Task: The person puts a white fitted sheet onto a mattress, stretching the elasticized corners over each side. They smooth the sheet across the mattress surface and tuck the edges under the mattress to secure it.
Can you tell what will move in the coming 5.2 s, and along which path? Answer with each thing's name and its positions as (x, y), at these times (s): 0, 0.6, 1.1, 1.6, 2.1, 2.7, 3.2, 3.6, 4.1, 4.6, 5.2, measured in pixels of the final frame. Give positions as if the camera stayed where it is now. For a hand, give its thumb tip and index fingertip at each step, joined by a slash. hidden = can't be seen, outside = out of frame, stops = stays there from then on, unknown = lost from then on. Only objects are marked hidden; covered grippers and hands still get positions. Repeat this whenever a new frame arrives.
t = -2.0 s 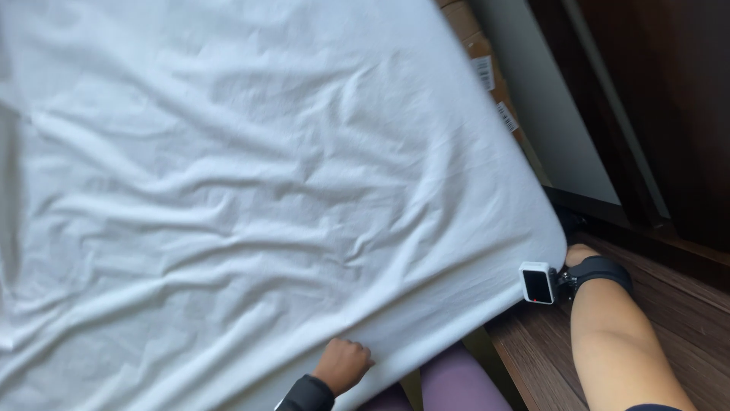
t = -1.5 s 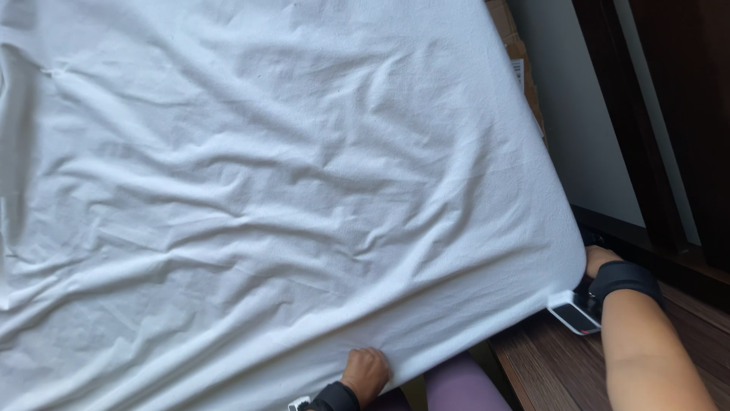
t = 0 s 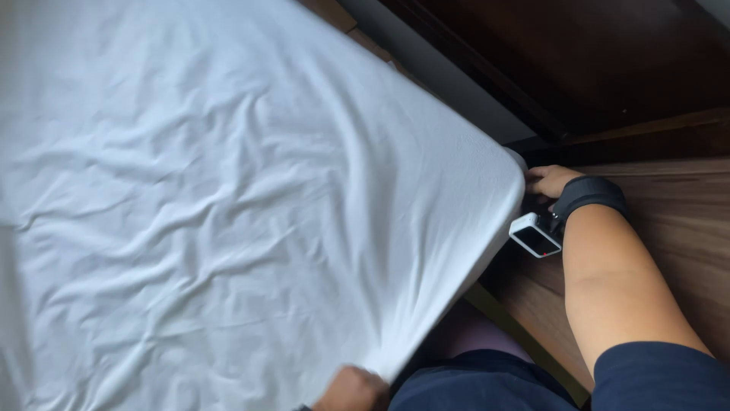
white fitted sheet: (205, 205) (236, 268) (236, 268) (236, 268) (236, 268) (236, 268) outside outside outside outside outside
left hand: (381, 396)/(377, 395) (329, 382)/(322, 399) outside outside outside outside outside outside outside outside outside
right hand: (529, 185)/(524, 170) (523, 199)/(510, 188) (362, 289)/(356, 279) (310, 390)/(309, 369) outside outside outside outside outside outside outside

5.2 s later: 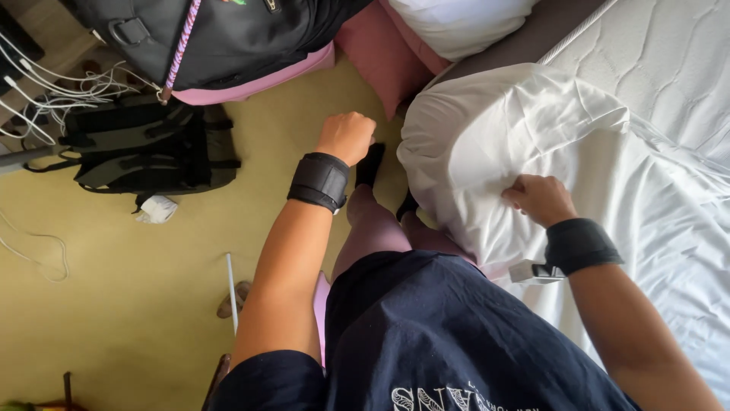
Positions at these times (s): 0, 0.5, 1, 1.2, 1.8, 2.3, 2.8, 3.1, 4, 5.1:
white fitted sheet: (605, 205) (617, 228) (603, 249) (597, 248) (609, 251) (604, 238) (601, 232) (574, 231) (592, 216) (557, 215)
left hand: (370, 137)/(364, 138) (419, 158)/(408, 151) (442, 166)/(431, 160) (444, 165)/(434, 160) (450, 131)/(441, 136) (438, 50)/(435, 53) (465, 66)/(452, 64) (405, 119)/(407, 115) (400, 107)/(406, 102) (417, 72)/(415, 67)
right hand: (505, 194)/(515, 200) (499, 205)/(523, 211) (580, 187)/(578, 193) (648, 165)/(646, 176) (609, 166)/(614, 169) (510, 180)/(515, 180) (586, 150)/(594, 157) (637, 164)/(637, 173) (488, 163)/(499, 161) (570, 117)/(584, 106)

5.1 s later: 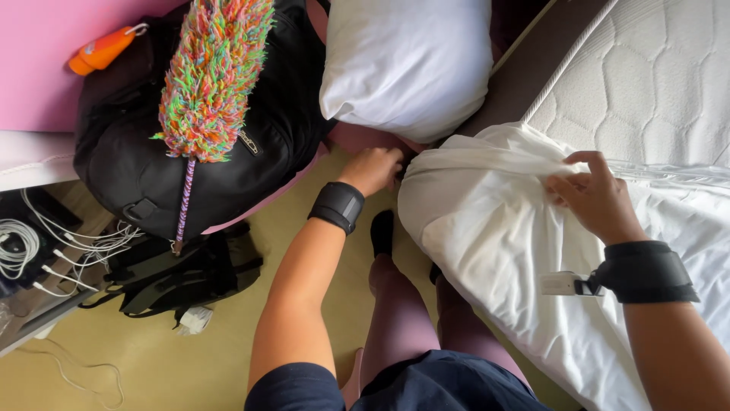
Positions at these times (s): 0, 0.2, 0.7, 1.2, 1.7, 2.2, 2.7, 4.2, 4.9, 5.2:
white fitted sheet: (582, 263) (591, 268) (598, 262) (622, 259) (643, 244) (698, 267) (698, 267) (635, 312) (702, 326) (708, 317)
left hand: (394, 168)/(392, 163) (428, 180)/(424, 163) (436, 148)/(433, 151) (492, 122)/(485, 126) (534, 103)/(542, 111) (457, 135)/(465, 136) (449, 261)/(424, 265) (419, 224)/(422, 218) (497, 299)/(501, 293) (534, 327)/(534, 323)
right hand: (554, 183)/(565, 167) (557, 204)/(577, 171) (599, 159)/(606, 139) (613, 152)/(614, 140) (676, 90)/(675, 82) (635, 185)/(639, 162) (538, 331)/(554, 316) (575, 354)/(583, 345) (577, 365)/(584, 360) (603, 390)/(600, 381)

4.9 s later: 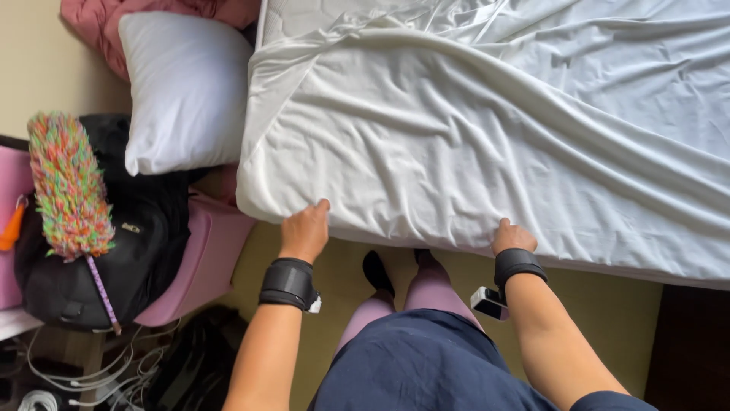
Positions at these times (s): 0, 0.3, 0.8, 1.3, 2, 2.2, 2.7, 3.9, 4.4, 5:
white fitted sheet: (525, 131) (536, 122) (545, 127) (546, 148) (562, 153) (579, 158) (620, 164) (623, 140) (686, 148) outside
left hand: (321, 212)/(323, 207) (377, 217)/(375, 215) (486, 226)/(491, 223) (482, 229)/(480, 231) (516, 233)/(511, 236) (515, 245)/(509, 248) (550, 236)/(538, 234) (659, 226)/(643, 229) (663, 236)/(652, 231) outside
right hand: (501, 235)/(507, 228) (543, 241)/(540, 236) (631, 251)/(625, 242) (638, 258)/(640, 242) (658, 261)/(651, 254) (662, 262)/(651, 260) outside outside outside outside

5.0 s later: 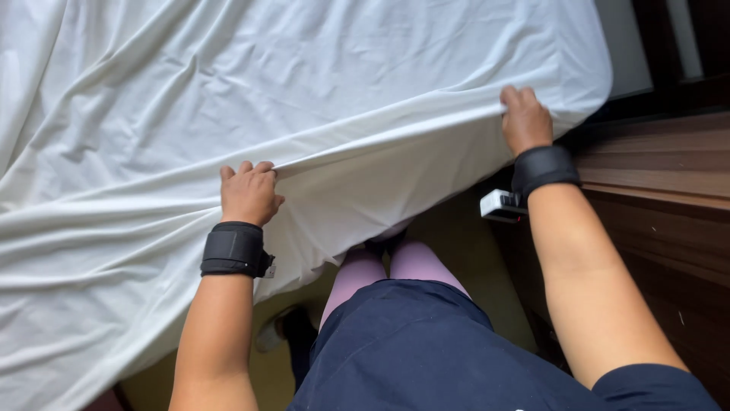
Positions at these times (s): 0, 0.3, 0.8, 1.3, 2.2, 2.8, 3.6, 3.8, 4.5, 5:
white fitted sheet: (251, 126) (220, 106) (249, 55) outside outside outside outside outside outside outside
left hand: (280, 199)/(271, 182) (255, 193)/(256, 165) (287, 159)/(289, 161) (408, 94)/(409, 99) (482, 33)/(478, 37) (513, 26)/(521, 23) (491, 47)/(499, 48) (479, 10)/(498, 4) (474, 14)/(492, 8) (482, 66)/(510, 58)
right hand: (511, 109)/(504, 100) (531, 122)/(528, 106) (556, 136)/(570, 124) (561, 117)/(558, 135) (637, 17)/(629, 28) (599, 74)/(611, 79) (642, 48)/(638, 52) (629, 16)/(629, 16) (529, 55)/(543, 61) (528, 35)/(535, 12)

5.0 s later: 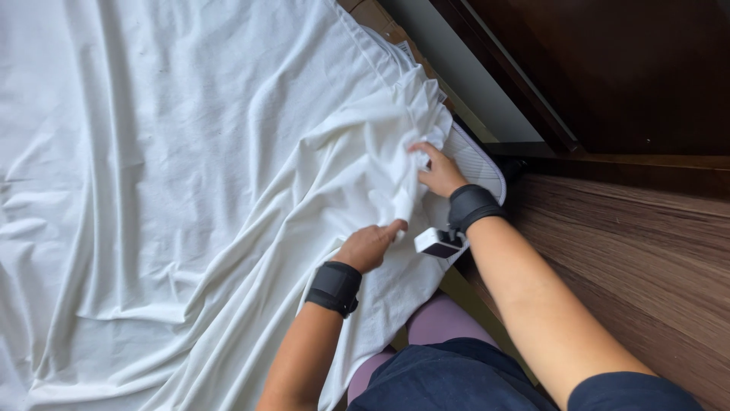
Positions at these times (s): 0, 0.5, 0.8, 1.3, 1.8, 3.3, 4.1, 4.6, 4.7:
white fitted sheet: (205, 188) (212, 184) (226, 185) (232, 179) (205, 219) (222, 328) (313, 377) (293, 342) (321, 369)
left hand: (378, 243)/(402, 227) (369, 247)/(383, 242) (393, 299)/(397, 291) (390, 279)/(384, 275) (395, 303)/(404, 302) (364, 361)/(358, 366) (380, 372)/(370, 375) (408, 340)/(405, 330) (426, 347)/(440, 324)
right hand: (417, 173)/(416, 146) (512, 193)/(532, 174) (514, 190)/(520, 158) (498, 177)/(514, 190) (468, 222)/(477, 215) (421, 277)/(420, 278) (477, 240)/(476, 229) (454, 245)/(456, 244) (464, 273)/(459, 268)

